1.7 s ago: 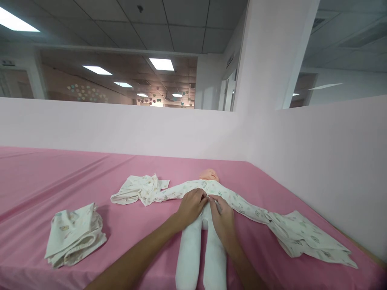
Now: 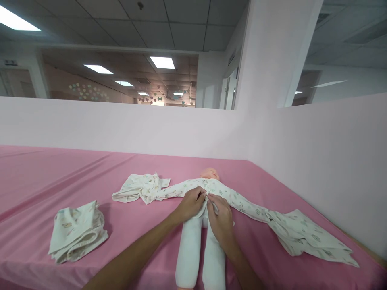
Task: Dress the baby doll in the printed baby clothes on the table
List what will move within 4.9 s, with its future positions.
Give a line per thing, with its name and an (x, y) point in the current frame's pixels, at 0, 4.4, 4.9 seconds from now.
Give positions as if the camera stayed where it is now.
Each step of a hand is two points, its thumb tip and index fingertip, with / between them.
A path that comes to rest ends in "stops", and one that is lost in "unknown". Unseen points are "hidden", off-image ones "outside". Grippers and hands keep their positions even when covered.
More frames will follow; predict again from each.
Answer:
printed long-sleeved baby top: (207, 188) hidden (193, 175)

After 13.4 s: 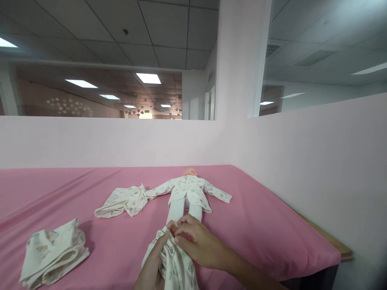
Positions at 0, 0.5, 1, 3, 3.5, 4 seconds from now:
printed baby pants: (174, 262) (174, 261) (180, 253) (197, 219) (194, 234) (193, 243)
right hand: (178, 237)/(174, 242) (175, 251)/(174, 253) (181, 228)/(186, 228) (215, 194)/(213, 199) (203, 213)/(207, 220) (207, 255)/(205, 251)

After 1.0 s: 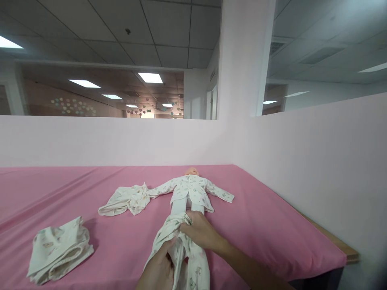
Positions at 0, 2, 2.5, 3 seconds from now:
printed baby pants: (183, 251) (199, 219) (196, 233) (196, 242)
left hand: (179, 238)/(183, 226) (174, 226)/(169, 219) (179, 240)/(176, 233) (204, 210)/(189, 211)
right hand: (184, 227)/(189, 227) (217, 194)/(216, 199) (206, 213)/(209, 219) (209, 254)/(207, 250)

